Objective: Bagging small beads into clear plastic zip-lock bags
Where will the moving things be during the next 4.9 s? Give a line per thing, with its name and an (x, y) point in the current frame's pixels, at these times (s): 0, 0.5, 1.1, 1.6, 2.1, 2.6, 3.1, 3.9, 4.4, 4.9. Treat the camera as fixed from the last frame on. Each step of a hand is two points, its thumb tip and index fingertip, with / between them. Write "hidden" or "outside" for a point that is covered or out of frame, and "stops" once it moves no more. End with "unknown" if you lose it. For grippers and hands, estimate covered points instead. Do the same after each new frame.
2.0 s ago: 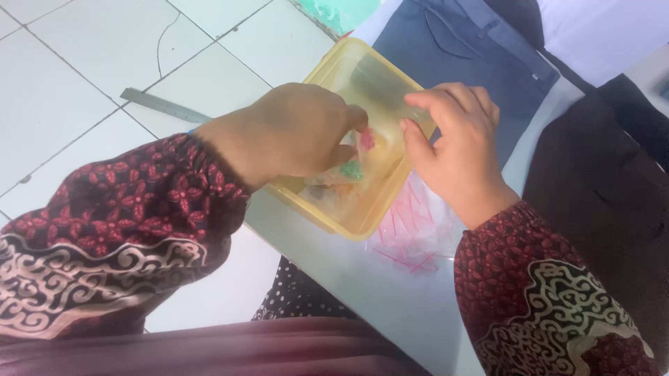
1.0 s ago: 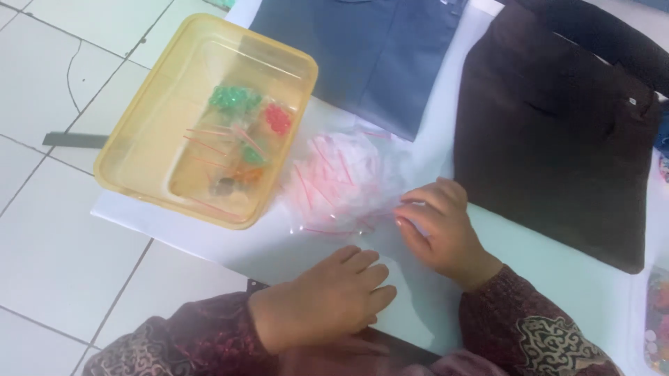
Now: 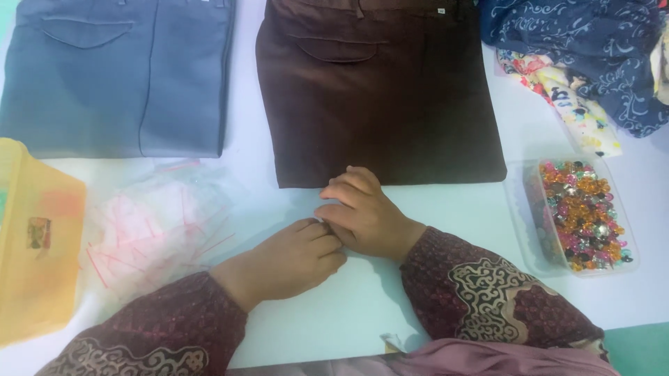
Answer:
small clear zip-lock bag: hidden hidden hidden hidden (205, 185) (312, 186) (315, 167) (338, 208) (334, 217) (339, 223)
left hand: (337, 266)/(332, 259) (328, 248)/(326, 247) (173, 197)/(179, 190) (173, 203)/(180, 196) (185, 188)/(174, 174) (278, 181)/(272, 171) (328, 211)/(325, 198) (335, 236)/(341, 208) (328, 215)/(331, 218) (336, 222)/(330, 228)
right hand: (322, 217)/(322, 218) (332, 219)/(333, 215) (320, 223)/(320, 221) (212, 204)/(202, 196) (239, 171)/(235, 169) (350, 193)/(348, 188) (353, 194)/(353, 179) (362, 210)/(363, 194) (357, 217)/(359, 197) (348, 228)/(344, 222)

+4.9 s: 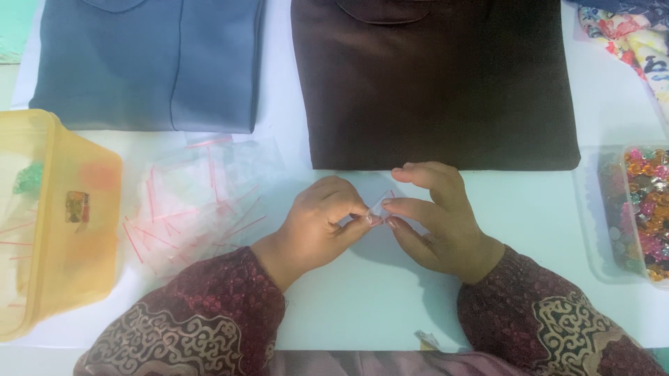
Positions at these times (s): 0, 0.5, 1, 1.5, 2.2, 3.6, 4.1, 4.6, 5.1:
small clear zip-lock bag: (378, 210) (379, 211) (383, 203) (383, 192) (384, 189) (397, 177) (391, 194) (381, 193) (388, 223)
left hand: (375, 208)/(368, 215) (369, 205)/(369, 217) (371, 207)/(374, 204) (349, 194)/(357, 193) (353, 193)/(349, 190) (361, 205)/(361, 172) (354, 206)/(355, 173) (354, 202)/(355, 164) (384, 237)/(399, 195)
right hand: (389, 216)/(385, 209) (384, 220)/(391, 224) (391, 220)/(391, 215) (414, 195)/(413, 198) (417, 194)/(413, 202) (435, 178)/(426, 189) (413, 206)/(404, 202) (422, 203)/(402, 201) (386, 236)/(374, 225)

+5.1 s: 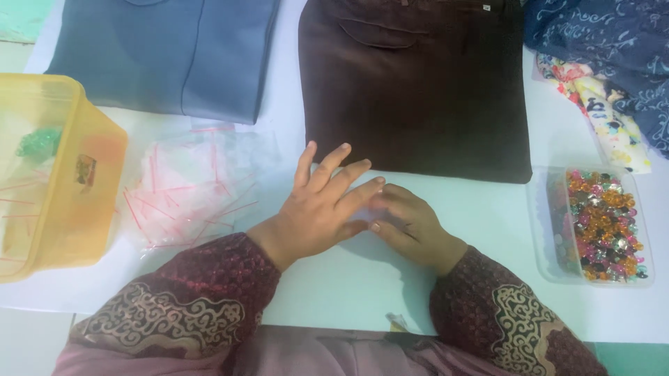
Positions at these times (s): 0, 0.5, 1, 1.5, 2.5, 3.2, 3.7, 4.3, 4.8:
small clear zip-lock bag: (372, 207) (367, 204) (355, 197) (348, 201) (346, 201) (356, 215) (363, 212) hidden hidden
left hand: (367, 223)/(384, 181) (364, 223)/(378, 186) (362, 209)/(366, 163) (363, 211)/(362, 173) (355, 214)/(354, 177) (353, 217)/(360, 202) (334, 215)/(340, 212) (213, 217)/(199, 204) (218, 221)/(200, 197)
right hand: (370, 217)/(360, 209) (372, 227)/(359, 205) (360, 230)/(351, 188) (369, 245)/(348, 196) (369, 244)/(345, 208) (367, 220)/(359, 211) (372, 210)/(372, 207) (217, 173)/(201, 155) (257, 158)/(237, 142)

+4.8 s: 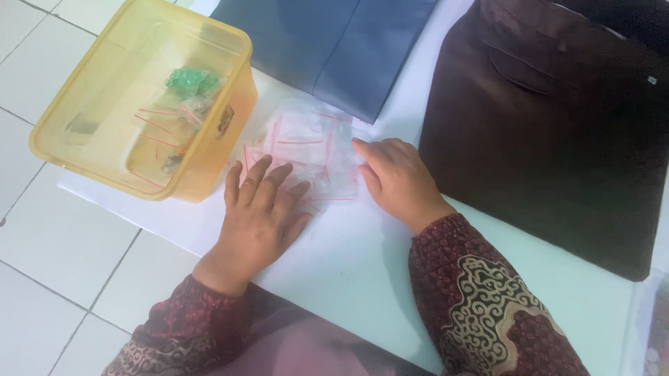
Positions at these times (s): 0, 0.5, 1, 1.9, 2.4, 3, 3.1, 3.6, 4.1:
small clear zip-lock bag: (340, 157) (436, 165) (500, 202) (481, 226) (483, 228) (493, 224) (497, 226) (499, 224) (498, 215)
left hand: (308, 212)/(303, 186) (416, 236)/(426, 199) (466, 229)/(475, 181) (469, 228)/(466, 226) (469, 231)/(472, 232) (463, 217)/(477, 214) (462, 218)/(475, 216) (458, 214)/(463, 216) (463, 223)/(468, 209)
right hand: (363, 165)/(352, 145) (462, 190)/(452, 191) (522, 230)/(521, 228) (495, 239)/(515, 223) (487, 238)/(496, 233) (520, 236)/(534, 248) (534, 241)/(542, 247) (555, 242)/(548, 253) (556, 235)/(546, 253)

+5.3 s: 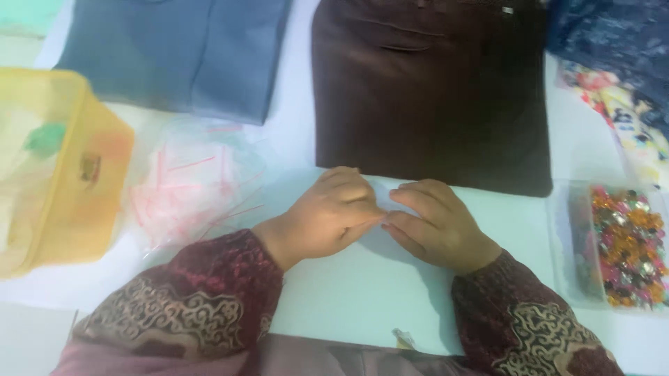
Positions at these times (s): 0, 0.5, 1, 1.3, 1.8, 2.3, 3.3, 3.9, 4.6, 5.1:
small clear zip-lock bag: (385, 214) (337, 247) (257, 193) (283, 165) stops
left hand: (383, 211)/(377, 221) (314, 238)/(315, 247) (241, 187)/(243, 198) (170, 156)/(201, 146) (449, 291)/(466, 286) (557, 318)/(598, 294) (505, 277)/(522, 224) (436, 259)/(448, 211) (562, 339)/(591, 298) (582, 343)/(592, 301)
right hand: (387, 222)/(390, 216) (346, 247)/(339, 242) (343, 238)/(341, 234) (355, 246)/(352, 243) (598, 288)/(597, 265) outside (569, 253)/(558, 246) (450, 239)/(448, 238) (641, 252)/(649, 237) (627, 249)/(631, 239)

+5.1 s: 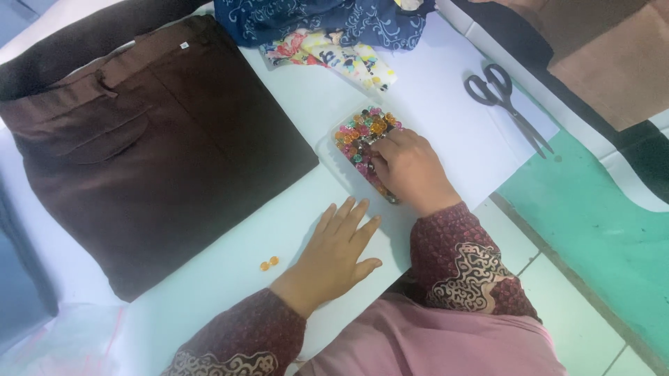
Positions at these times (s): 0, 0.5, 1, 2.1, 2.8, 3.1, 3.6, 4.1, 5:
orange bead: hidden hidden hidden hidden hidden (388, 153) (272, 261) hidden hidden
left hand: (381, 260)/(376, 220) (277, 296)/(276, 262) (270, 284)/(274, 255) (357, 258)/(359, 225) (377, 251)/(387, 210) (363, 296)/(379, 269) (232, 305)/(236, 278) (237, 296)/(238, 273) (350, 233)/(350, 196)
right hand: (376, 160)/(374, 151) (328, 210)/(325, 207) (279, 252)/(280, 243) (394, 171)/(387, 162) (392, 159)/(388, 151) (393, 156)/(389, 149) (273, 260)/(272, 259) (237, 291)/(233, 291) (352, 143)/(341, 137)

